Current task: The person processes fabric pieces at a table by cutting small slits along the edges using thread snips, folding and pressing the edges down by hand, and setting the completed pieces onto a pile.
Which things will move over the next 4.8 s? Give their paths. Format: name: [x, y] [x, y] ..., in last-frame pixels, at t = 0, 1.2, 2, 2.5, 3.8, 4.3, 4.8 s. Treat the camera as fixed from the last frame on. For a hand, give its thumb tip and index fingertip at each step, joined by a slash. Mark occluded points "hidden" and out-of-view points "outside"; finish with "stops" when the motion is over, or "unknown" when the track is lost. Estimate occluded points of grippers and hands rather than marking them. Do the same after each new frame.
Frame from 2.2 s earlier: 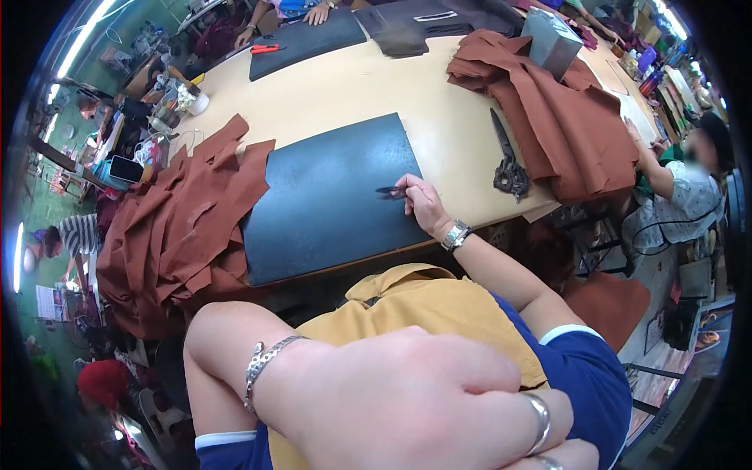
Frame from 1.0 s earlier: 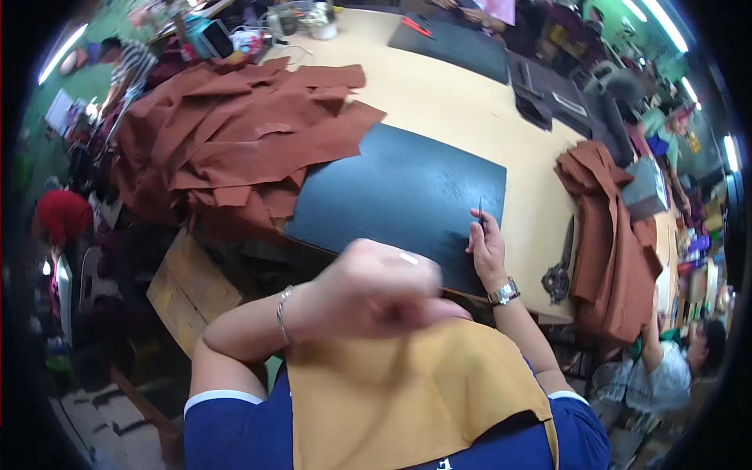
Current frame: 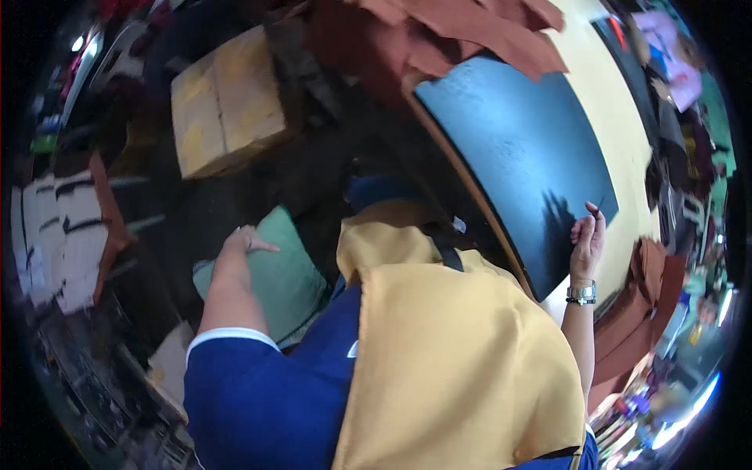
black thread snips: [595, 214] [576, 217] [568, 225] [573, 227] [602, 297] [586, 241] [599, 201]
rust-brown fabric piece: [482, 29] [482, 29] [482, 29] [452, 3] [557, 165] [626, 204] [596, 147]
left hand: [278, 252]/[260, 237] [354, 181]/[338, 173] [501, 79]/[520, 40] [499, 57]/[503, 44] outside [531, 205]/[566, 187] [529, 129]/[542, 109]
right hand: [588, 216]/[586, 203] [571, 219]/[578, 211] [562, 222]/[573, 222] [568, 224]/[575, 226] [601, 289]/[605, 295] [576, 230]/[588, 236] [551, 167]/[553, 166]

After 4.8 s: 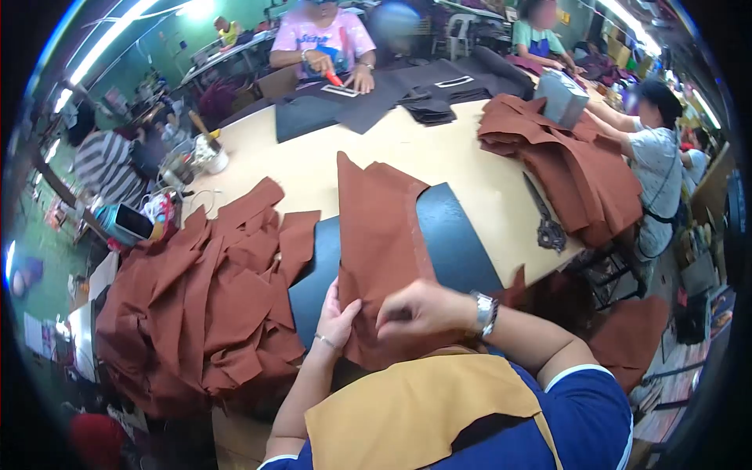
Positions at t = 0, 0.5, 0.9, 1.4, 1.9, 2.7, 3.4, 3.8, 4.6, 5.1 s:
black thread snips: [437, 223] [406, 202] [515, 187] [390, 294] [418, 264] [442, 244] [383, 259] [384, 261] [403, 254] [414, 219]
rust-brown fabric piece: [382, 253] [357, 270] [388, 207] [377, 226] [391, 221] [380, 199] [375, 203] [376, 206] [369, 214] [363, 218]
left hand: [360, 300]/[346, 272] [312, 332]/[303, 307] [331, 245]/[301, 213] [337, 296]/[303, 266] [338, 294]/[381, 292] [347, 246]/[356, 252] [350, 248]/[359, 255] [350, 248]/[358, 255] [344, 279]/[345, 275] [314, 266]/[297, 254]
right hand: [389, 321]/[390, 314] [401, 209]/[405, 198] [501, 189]/[506, 182] [379, 305]/[389, 297] [388, 279]/[404, 274] [440, 221]/[428, 232] [377, 245]/[375, 263] [377, 247]/[376, 266] [394, 246]/[397, 260] [414, 222]/[416, 214]

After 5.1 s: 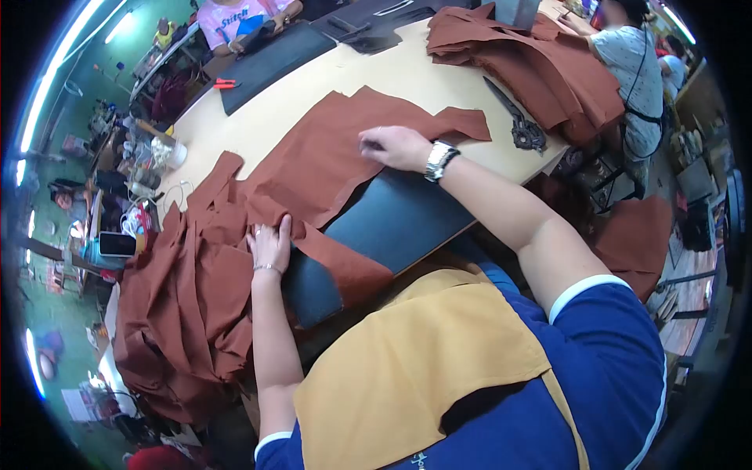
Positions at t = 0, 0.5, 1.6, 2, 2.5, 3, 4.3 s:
black thread snips: [371, 145] [442, 117] [380, 180] [386, 188] [384, 189] [381, 186] [491, 118]
rust-brown fabric piece: [323, 159] [350, 137] [311, 164] [312, 167] [312, 163] [304, 165] [281, 216]
left hand: [285, 220]/[267, 215] [336, 169]/[327, 146] [346, 186]/[344, 185] [345, 186]/[342, 185] [345, 186]/[342, 186] [347, 188]/[343, 185] [318, 212]/[274, 187]
right hand: [371, 147]/[372, 139] [441, 128]/[443, 121] [374, 168]/[365, 184] [377, 173]/[371, 190] [376, 174]/[371, 192] [374, 173]/[367, 190] [407, 182]/[402, 169]

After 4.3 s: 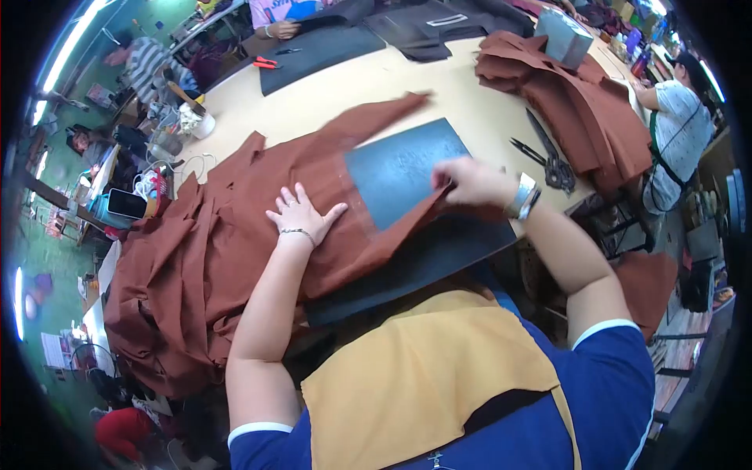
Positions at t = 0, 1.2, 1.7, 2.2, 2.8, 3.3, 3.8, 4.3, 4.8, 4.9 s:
rust-brown fabric piece: [308, 211] [411, 239] [416, 237] [410, 238] [406, 239] [399, 235] [397, 236] [410, 242] [441, 234] [445, 236]
left hand: [345, 214]/[303, 180] [431, 200]/[420, 183] [413, 188]/[417, 186] [402, 188]/[411, 185] [394, 189]/[405, 190] [379, 183]/[388, 182] [376, 182]/[381, 178] [386, 255]/[354, 218] [417, 275]/[405, 232] [414, 251]/[401, 218]
right hand: [442, 203]/[440, 189] [446, 177]/[430, 170] [447, 182]/[441, 177] [449, 179]/[441, 177] [445, 196]/[431, 182] [440, 199]/[423, 181] [430, 194]/[411, 182] [461, 171]/[463, 165] [441, 184]/[439, 169] [437, 185]/[432, 166]

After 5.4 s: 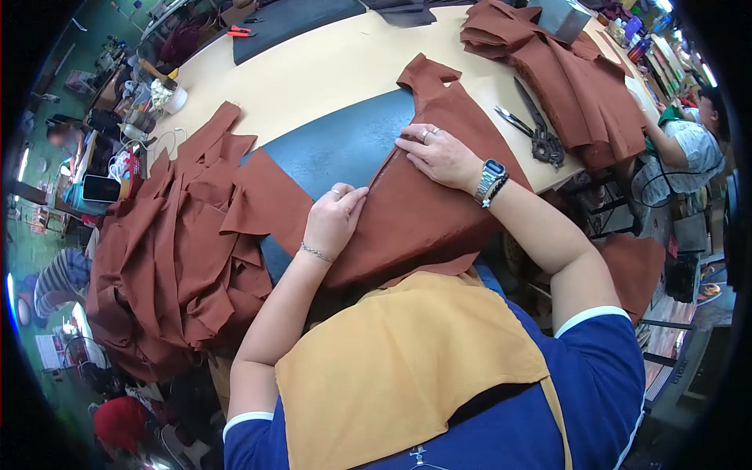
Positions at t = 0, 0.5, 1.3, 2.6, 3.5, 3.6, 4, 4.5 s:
rust-brown fabric piece: [411, 217] [408, 223] [396, 238] [405, 204] [396, 225] [351, 269] [231, 388] [179, 455]
left hand: [362, 199]/[364, 190] [354, 210]/[358, 202] [337, 217]/[344, 206] [297, 224]/[306, 219] [338, 272]/[327, 256] [302, 287]/[299, 277] [175, 457]/[173, 448] [175, 430]/[167, 434]
right hand: [413, 156]/[398, 141] [413, 168]/[389, 157] [384, 205]/[363, 189] [354, 224]/[328, 212] [357, 228]/[345, 190] [358, 213]/[345, 179] [397, 168]/[391, 149] [397, 169]/[391, 151]

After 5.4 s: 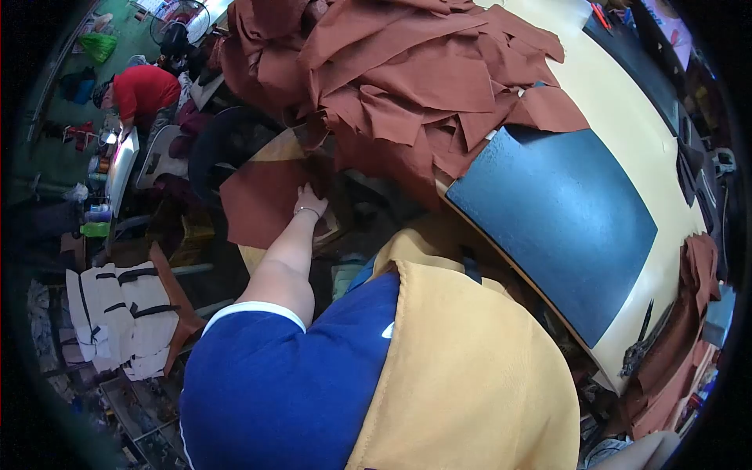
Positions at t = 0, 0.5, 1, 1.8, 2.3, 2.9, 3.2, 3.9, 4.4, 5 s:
rust-brown fabric piece: [264, 202] [269, 200] [269, 201] [265, 200] [267, 194] [279, 192] [291, 188] stops
rust-brown fabric piece: hidden hidden hidden [367, 42] [367, 42] [367, 42] [367, 42] [427, 12] [539, 148] [562, 186]
left hand: [325, 200]/[306, 180] [325, 201]/[306, 180] [325, 201]/[306, 180] [324, 199]/[307, 181] [322, 193]/[313, 180] [329, 199]/[303, 188] [297, 170]/[275, 167] outside [576, 280]/[589, 270] [553, 302]/[567, 295]

